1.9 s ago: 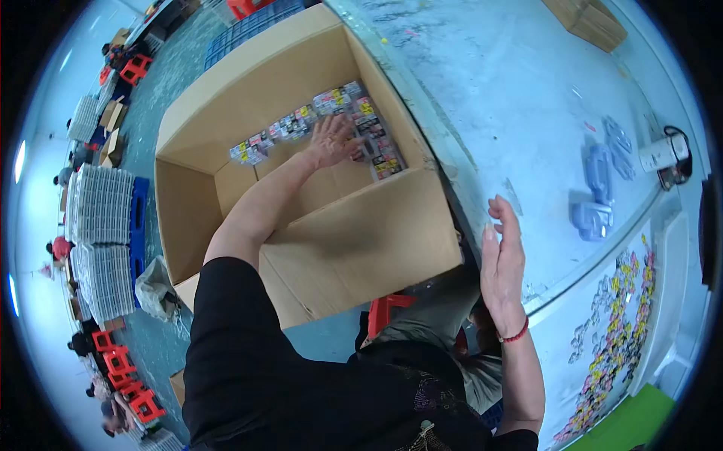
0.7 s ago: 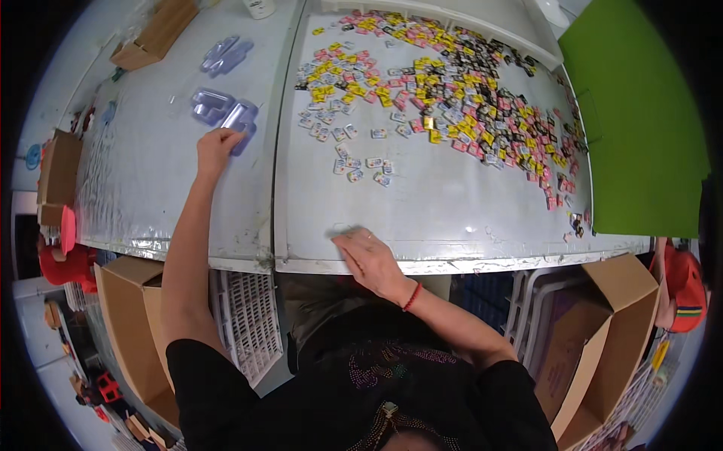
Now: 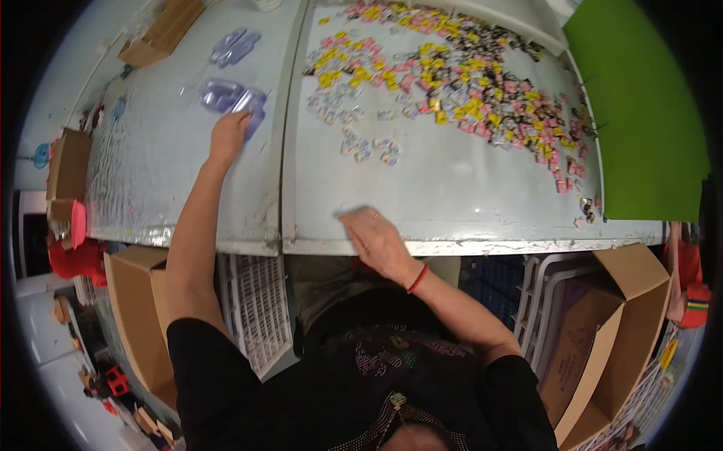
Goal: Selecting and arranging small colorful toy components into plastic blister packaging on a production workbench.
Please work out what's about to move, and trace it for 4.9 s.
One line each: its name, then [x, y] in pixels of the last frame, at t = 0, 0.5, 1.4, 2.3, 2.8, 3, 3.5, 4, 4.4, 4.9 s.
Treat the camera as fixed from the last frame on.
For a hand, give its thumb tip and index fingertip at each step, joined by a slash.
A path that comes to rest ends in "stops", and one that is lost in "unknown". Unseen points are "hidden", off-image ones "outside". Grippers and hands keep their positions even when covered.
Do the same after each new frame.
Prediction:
clear plastic blister tray: [244, 108] [206, 98] [448, 226] [431, 217] stops
small pink toy piece: hidden hidden hidden [435, 165] [440, 167] [437, 171] [432, 172] [440, 171] [444, 179] [443, 180]
small black toy piece: hidden hidden hidden hidden hidden hidden [445, 157] [480, 183] [470, 181] [463, 180]
small black toy piece: hidden hidden hidden hidden [465, 173] [458, 168] [458, 170] [458, 172] [458, 172] [451, 162]
pile of colorful toy pieces: [452, 81] [452, 81] [436, 86] [440, 94] stops
left hand: [248, 116]/[246, 116] [242, 115]/[240, 123] [431, 246]/[436, 222] [412, 183]/[416, 172] [434, 174]/[441, 158] [435, 179]/[439, 165] [428, 181]/[432, 164] [437, 179]/[440, 167] [442, 191]/[450, 176] [442, 174]/[446, 158]
right hand: [355, 232]/[343, 217] [353, 231]/[344, 221] [449, 111]/[456, 97] [447, 165]/[448, 153] [467, 182]/[471, 177] [463, 178]/[466, 172] [449, 164]/[451, 156] [480, 193]/[487, 179] [470, 190]/[476, 176] [475, 167]/[476, 154]

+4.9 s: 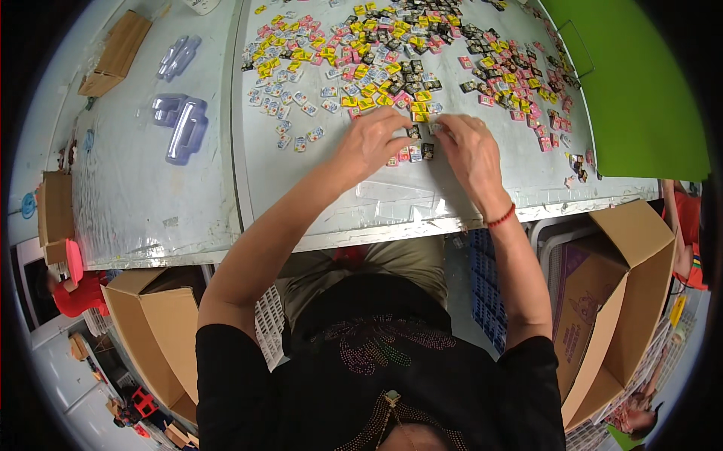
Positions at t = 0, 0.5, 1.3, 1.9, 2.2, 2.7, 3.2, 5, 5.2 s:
small pink toy piece: [392, 159] [392, 159] [392, 159] [392, 159] [392, 159] [392, 159] [392, 158] [386, 196] [388, 191]
small pink toy piece: [403, 153] [403, 153] [403, 153] [403, 153] [403, 153] [403, 153] [402, 152] [395, 196] [399, 194]
small white toy piece: [416, 152] [416, 152] [416, 152] [416, 152] [416, 152] [416, 152] [414, 152] [404, 192] [412, 190]
small black toy piece: [413, 132] [407, 120] [381, 156] [381, 156] [381, 156] [381, 156] [381, 156] hidden hidden
small yellow toy piece: hidden hidden [385, 102] [356, 147] [366, 157] [369, 154] [370, 158] hidden hidden
small yellow toy piece: hidden [419, 105] [439, 153] stops
left hand: [405, 146]/[407, 127] [407, 128]/[411, 113] [381, 115]/[380, 102] [354, 159]/[352, 143] [366, 167]/[366, 149] [373, 169]/[375, 143] [380, 171]/[386, 144] [380, 205]/[382, 192] [381, 201]/[382, 189]
right hand: [442, 133]/[441, 118] [428, 109]/[427, 103] [438, 119]/[439, 105] [457, 141]/[458, 129] [457, 158]/[453, 134] [456, 158]/[453, 130] [431, 165]/[420, 134] [410, 199]/[402, 178] [420, 196]/[413, 177]

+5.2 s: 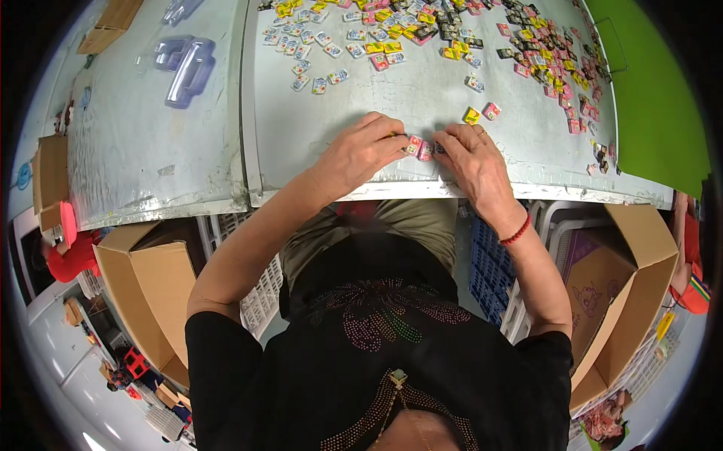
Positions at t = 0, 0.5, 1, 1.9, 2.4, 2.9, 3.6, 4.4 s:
small pink toy piece: [412, 145] hidden hidden hidden hidden hidden [397, 132] [397, 132]
small pink toy piece: [425, 150] [426, 153] [420, 148] hidden hidden hidden [409, 133] [409, 133]
small white toy piece: [438, 148] [450, 153] [430, 152] hidden hidden hidden [421, 133] [421, 133]
small yellow toy piece: [471, 115] [471, 115] [471, 115] [472, 115] [450, 143] [443, 140] [446, 135] [446, 135]
left hand: [402, 156]/[405, 143] [418, 163]/[425, 137] [418, 156]/[425, 138] [427, 188]/[445, 151] [423, 180]/[435, 142] [424, 180]/[434, 141] [337, 106]/[333, 84] [383, 78]/[383, 65]
right hand: [444, 156]/[440, 134] [452, 166]/[449, 143] [437, 166]/[436, 146] [476, 127]/[479, 107] [450, 155]/[452, 141] [444, 159]/[447, 142] [441, 108]/[438, 91] [407, 74]/[405, 59]

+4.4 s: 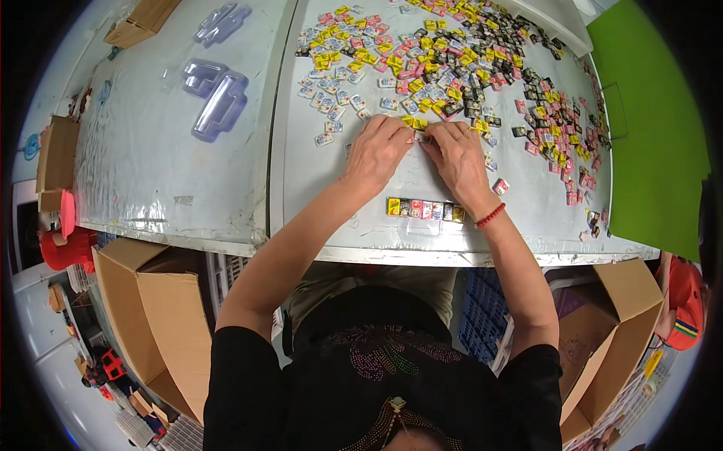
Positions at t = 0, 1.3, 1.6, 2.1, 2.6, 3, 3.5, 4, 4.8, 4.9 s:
clear plastic blister tray: [425, 215] [425, 215] [425, 215] [425, 215] [425, 215] [425, 215] [438, 211] [390, 208] [284, 186] [284, 186]
small yellow toy piece: [393, 206] [393, 206] [393, 206] [393, 206] [393, 206] [393, 206] [372, 200] [354, 196] [255, 188] [255, 188]
small white toy piece: hidden [423, 138] [415, 220] [425, 220] [425, 221] [284, 197] stops
small yellow toy piece: hidden [436, 135] [439, 209] [436, 219] [434, 218] [436, 217] [294, 195] stops
small pink toy piece: [410, 139] hidden hidden hidden hidden [417, 222] hidden hidden [274, 200] [274, 200]
left hand: [407, 146]/[409, 136] [423, 147]/[422, 135] [413, 223]/[415, 209] [414, 229]/[421, 221] [414, 230]/[418, 221] [408, 230]/[411, 220] [431, 256]/[440, 205] [408, 236]/[423, 196] [248, 112]/[238, 99] [245, 107]/[236, 99]
right hand: [429, 145]/[429, 131] [440, 143]/[440, 126] [442, 217]/[445, 200] [437, 233]/[439, 225] [439, 234]/[438, 221] [439, 234]/[438, 220] [476, 227]/[476, 216] [487, 222]/[487, 211] [454, 214]/[453, 200] [428, 205]/[426, 186]

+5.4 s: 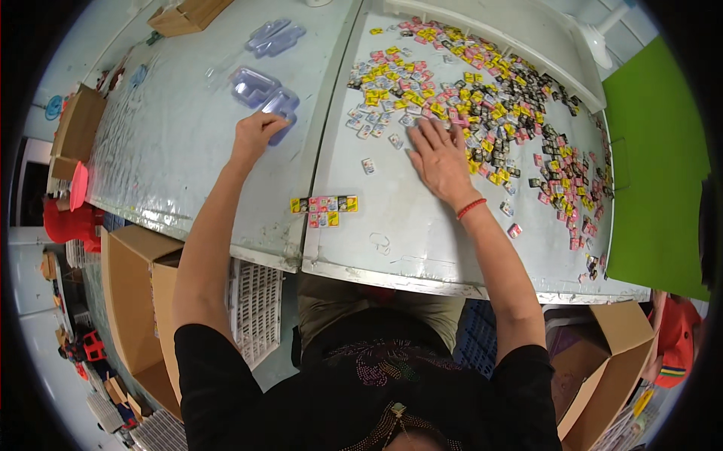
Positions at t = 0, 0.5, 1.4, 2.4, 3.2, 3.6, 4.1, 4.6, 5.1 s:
clear plastic blister tray: [277, 109] [254, 73] [453, 249] stops
pile of colorful toy pieces: [480, 107] [510, 131] [510, 131] [510, 131] [510, 131] [510, 131] [504, 115] [480, 111] [486, 138]
left hand: [283, 122]/[280, 119] [253, 93]/[253, 92] [447, 193]/[460, 174] [440, 200]/[446, 189] [452, 198]/[459, 185] [454, 186]/[461, 171] [455, 178]/[456, 151] [453, 171]/[447, 140] [441, 174]/[446, 156]
right hand: [408, 154]/[410, 130] [427, 221]/[433, 196] [479, 204]/[482, 182] [491, 203]/[495, 191] [485, 189]/[485, 172] [478, 180]/[479, 169] [498, 133]/[513, 123] [534, 133]/[545, 128] [525, 177]/[528, 160]

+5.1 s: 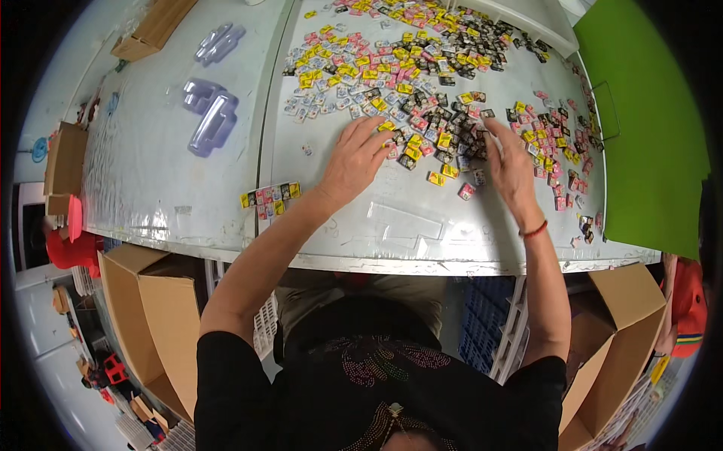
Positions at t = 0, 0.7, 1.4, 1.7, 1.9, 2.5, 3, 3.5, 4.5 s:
large white plastic tray: [525, 18] [525, 18] outside outside outside outside outside outside outside
pile of colorful toy pieces: [424, 101] [420, 95] [414, 85] [412, 81] [420, 94] [428, 98] [437, 107] [437, 123] [437, 123]
left hand: [389, 150]/[390, 130] [382, 106]/[381, 92] [375, 0]/outside outside [412, 31]/[417, 21] [459, 24]/[464, 28] [506, 33]/[508, 35] [512, 27]/[512, 24] [476, 11]/[483, 17]
right hand: [484, 138]/[485, 118] [467, 108]/[469, 98] outside outside outside outside outside [537, 11]/[534, 21] outside

